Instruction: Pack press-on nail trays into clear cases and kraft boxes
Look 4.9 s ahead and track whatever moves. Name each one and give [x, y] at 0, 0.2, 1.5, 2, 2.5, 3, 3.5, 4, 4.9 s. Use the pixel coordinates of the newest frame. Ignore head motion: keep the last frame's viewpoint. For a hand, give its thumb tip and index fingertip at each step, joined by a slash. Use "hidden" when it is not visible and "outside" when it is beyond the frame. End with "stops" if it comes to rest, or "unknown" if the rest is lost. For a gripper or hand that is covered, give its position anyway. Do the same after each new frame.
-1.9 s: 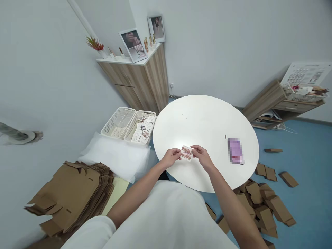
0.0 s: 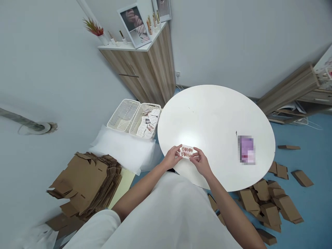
white card of pink press-on nails: [187, 151] [182, 148] [167, 129] stops
left hand: [181, 157]/[183, 146] [177, 154]/[178, 143] [166, 136]/[164, 129] [165, 136]/[164, 129] [166, 148]/[165, 143] [156, 165]/[155, 159] [130, 147]/[130, 143] [119, 127]/[117, 122] [125, 125]/[125, 120]
right hand: [191, 157]/[193, 148] [185, 155]/[189, 145] [169, 135]/[174, 131] [168, 136]/[174, 131] [172, 148]/[174, 143] [168, 158]/[168, 155] [137, 140]/[139, 137] [127, 124]/[126, 120] [126, 122]/[125, 121]

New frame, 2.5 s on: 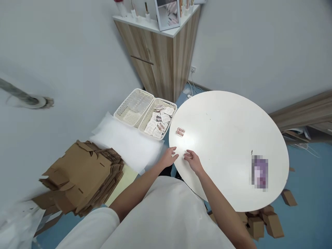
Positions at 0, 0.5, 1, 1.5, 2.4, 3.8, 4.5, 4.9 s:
clear hinged plastic case: hidden hidden hidden hidden [133, 114] [166, 172] [219, 185] [230, 187]
left hand: [177, 155]/[176, 148] [166, 171]/[164, 164] [139, 146]/[139, 141] [128, 120]/[126, 114] [133, 117]/[134, 112] [163, 170]/[164, 160] [211, 197]/[217, 171] [223, 196]/[225, 172]
right hand: [186, 156]/[187, 150] [179, 166]/[178, 162] [149, 141]/[151, 137] [138, 119]/[137, 114] [135, 115]/[134, 114] [172, 178]/[177, 168] [228, 190]/[226, 178] [229, 200]/[231, 186]

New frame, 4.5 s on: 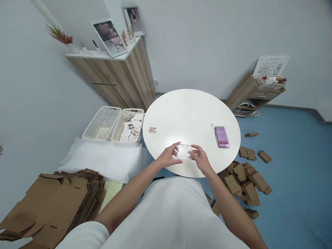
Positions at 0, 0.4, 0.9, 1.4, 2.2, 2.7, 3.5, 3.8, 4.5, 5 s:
clear hinged plastic case: [184, 151] [191, 151] [194, 149] [193, 145] [189, 147] [187, 146] stops
left hand: [182, 164]/[181, 143] [192, 160]/[189, 143] [195, 158]/[191, 142] [194, 153]/[188, 140] [187, 156]/[185, 150] [183, 154]/[181, 150] [167, 150]/[166, 144] [150, 136]/[151, 130] [150, 135]/[152, 128] [153, 138]/[155, 128]
right hand: [192, 152]/[191, 147] [197, 161]/[196, 151] [199, 158]/[199, 150] [198, 152]/[198, 145] [196, 151]/[195, 147] [193, 155]/[192, 150] [188, 153]/[188, 148] [166, 144]/[165, 139] [157, 135]/[158, 129] [159, 139]/[162, 131]

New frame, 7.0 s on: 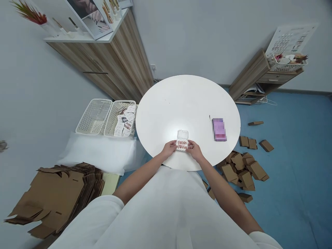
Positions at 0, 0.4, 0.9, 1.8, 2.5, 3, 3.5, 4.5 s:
white card of pink press-on nails: [182, 145] [184, 144] [186, 145] [186, 146] [159, 134] [143, 123] stops
clear hinged plastic case: [183, 140] [185, 140] [186, 143] [186, 145] [159, 135] [143, 122] stops
left hand: [178, 147]/[178, 142] [179, 146]/[178, 140] [180, 146]/[180, 141] [182, 150]/[180, 148] [157, 139]/[156, 135] [145, 129]/[142, 124] [145, 131]/[140, 123] [122, 169]/[119, 164]
right hand: [186, 150]/[187, 141] [191, 141]/[190, 138] [193, 140]/[191, 138] [190, 150]/[193, 144] [163, 139]/[167, 134] [147, 126]/[148, 123] [147, 126]/[151, 121] [130, 156]/[131, 151]

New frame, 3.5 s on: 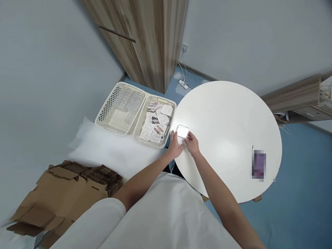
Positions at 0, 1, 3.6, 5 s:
white foam wrapping sheet: [113, 149] [113, 149] [190, 158] [215, 154]
left hand: [183, 145]/[177, 132] [149, 182]/[144, 173] [194, 176]/[194, 164] [205, 175]/[210, 166]
right hand: [186, 139]/[188, 132] [160, 169]/[159, 161] [200, 181]/[202, 167] [216, 179]/[221, 168]

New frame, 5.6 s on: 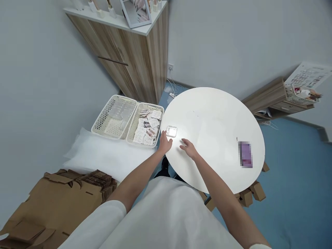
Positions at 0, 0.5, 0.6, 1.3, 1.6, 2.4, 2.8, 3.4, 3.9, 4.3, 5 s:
white card of pink press-on nails: [172, 131] [175, 134] [181, 136] [206, 160] [204, 163] [204, 163] [204, 163] hidden hidden hidden hidden
clear hinged plastic case: [172, 131] [175, 133] [181, 135] [206, 160] [204, 163] [204, 163] [204, 163] [206, 167] [203, 173] [205, 171] [205, 165]
white foam wrapping sheet: [195, 142] [195, 142] [195, 142] [195, 142] [195, 142] [212, 159] [211, 152] [214, 153] [212, 160] [210, 158] [208, 157]
left hand: [171, 140]/[167, 131] [172, 141]/[172, 134] [177, 144]/[177, 136] [203, 169]/[205, 162] [201, 173]/[202, 166] [194, 175]/[196, 175] [193, 164]/[194, 162] [198, 172]/[203, 171] [198, 179]/[202, 175] [202, 173]/[201, 171] [192, 161]/[192, 153]
right hand: [181, 147]/[182, 139] [179, 141]/[180, 134] [186, 145]/[186, 137] [214, 172]/[211, 164] [208, 180]/[207, 172] [209, 187]/[210, 181] [217, 174]/[215, 174] [211, 177]/[209, 173] [207, 182]/[207, 178] [212, 175]/[210, 174] [221, 166]/[222, 161]

